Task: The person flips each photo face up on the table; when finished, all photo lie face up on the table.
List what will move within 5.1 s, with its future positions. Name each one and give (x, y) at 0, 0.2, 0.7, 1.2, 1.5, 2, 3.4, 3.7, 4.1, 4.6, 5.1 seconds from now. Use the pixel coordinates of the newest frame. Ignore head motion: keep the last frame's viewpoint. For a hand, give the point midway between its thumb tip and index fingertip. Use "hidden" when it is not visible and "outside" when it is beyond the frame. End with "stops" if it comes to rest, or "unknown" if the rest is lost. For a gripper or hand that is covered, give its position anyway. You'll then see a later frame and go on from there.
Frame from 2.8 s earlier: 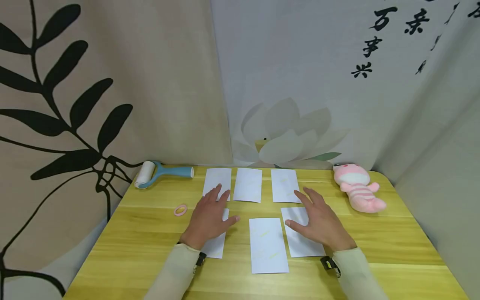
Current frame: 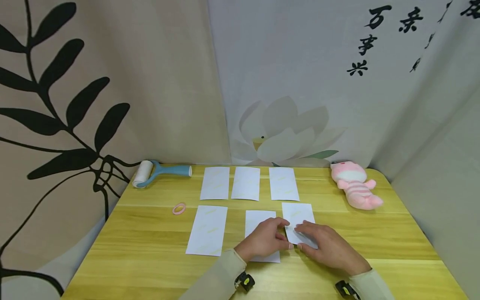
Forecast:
family portrait photo: (301, 225) (300, 225) (299, 224) (295, 221) (293, 221) (293, 215) (296, 217) (298, 221) (297, 226) stops
left hand: (287, 235) (285, 229) (283, 225) (284, 222) (286, 219) (294, 218) (274, 215) (277, 218) (277, 224) (277, 226) (274, 225)
right hand: (292, 237) (293, 237) (291, 237) (286, 227) (285, 215) (289, 212) (303, 213) (308, 220) (305, 225) stops

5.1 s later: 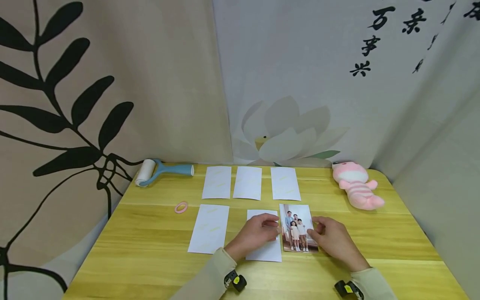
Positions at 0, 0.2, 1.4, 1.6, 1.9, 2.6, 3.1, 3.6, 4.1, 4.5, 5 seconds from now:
dog in autumn photo: (264, 235) (264, 235) (262, 235) (262, 235) (262, 235) (261, 231) (257, 224) (254, 221) (256, 219) stops
left hand: (275, 224) (269, 221) (244, 221) (244, 221) (244, 221) (244, 227) (244, 219) (249, 211) (261, 217) (259, 212) (241, 209)
right hand: (304, 225) (299, 222) (252, 247) (252, 248) (252, 247) (251, 243) (252, 230) (251, 213) (256, 212) (261, 210) (264, 207)

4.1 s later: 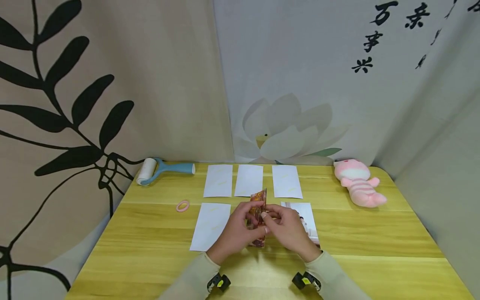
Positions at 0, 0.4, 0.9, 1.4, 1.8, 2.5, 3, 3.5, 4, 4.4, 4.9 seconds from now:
left hand: (263, 215) (260, 210) (242, 208) (240, 211) (238, 212) (239, 217) (239, 217) (224, 210) (205, 209) (199, 207) (197, 208)
right hand: (257, 211) (263, 208) (266, 205) (268, 207) (266, 215) (264, 220) (263, 219) (246, 219) (224, 218) (209, 230) (203, 240)

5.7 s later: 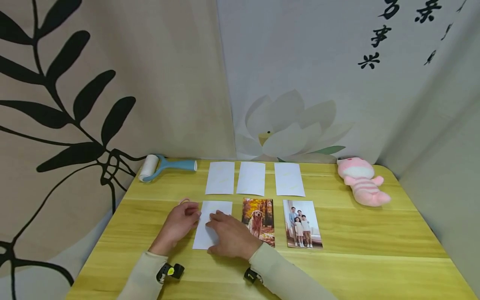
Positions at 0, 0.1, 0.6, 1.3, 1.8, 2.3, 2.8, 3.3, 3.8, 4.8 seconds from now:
family portrait photo: (213, 225) (213, 225) (213, 221) (214, 220) (213, 212) (213, 210) (218, 207) (225, 207) (221, 202) (220, 207)
left hand: (195, 208) (195, 208) (196, 210) (199, 213) (198, 204) (208, 202) (221, 202) (225, 201) (207, 197) (201, 201)
right hand: (204, 237) (203, 237) (202, 233) (203, 232) (206, 216) (209, 204) (221, 199) (229, 199) (230, 198) (233, 197)

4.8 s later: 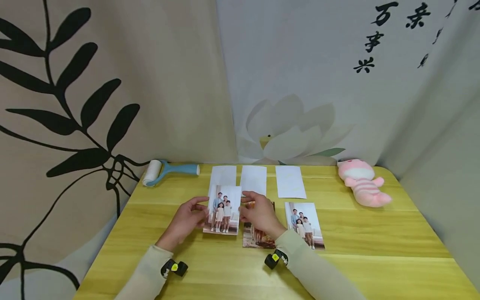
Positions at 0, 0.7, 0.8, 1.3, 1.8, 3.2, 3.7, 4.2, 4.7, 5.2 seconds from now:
family portrait photo: (223, 210) (217, 218) (217, 220) stops
man's headshot photo: (290, 182) (290, 182) (290, 182) (290, 182) (290, 182) (289, 182) (290, 180) (290, 179) (288, 176) (287, 170)
left hand: (204, 204) (199, 213) (198, 214) (198, 217) (206, 202) (271, 187) (276, 186) (275, 184) (276, 182) (279, 175)
right hand: (235, 200) (229, 208) (228, 209) (227, 212) (235, 203) (282, 191) (284, 189) (283, 186) (282, 182) (283, 172)

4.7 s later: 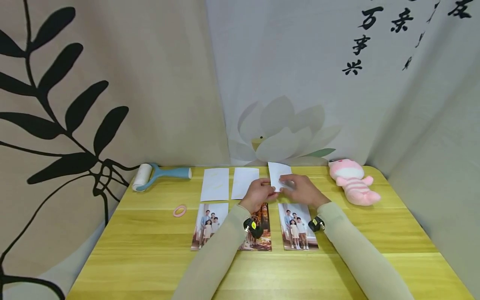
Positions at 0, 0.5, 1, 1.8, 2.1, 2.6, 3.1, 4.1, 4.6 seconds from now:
left hand: (269, 183) (272, 177) (281, 178) (266, 177) (265, 181) (266, 182) (268, 188) (264, 187) (244, 180)
right hand: (275, 184) (276, 174) (277, 166) (285, 168) (286, 168) (293, 175) (293, 182) (289, 183) (269, 180)

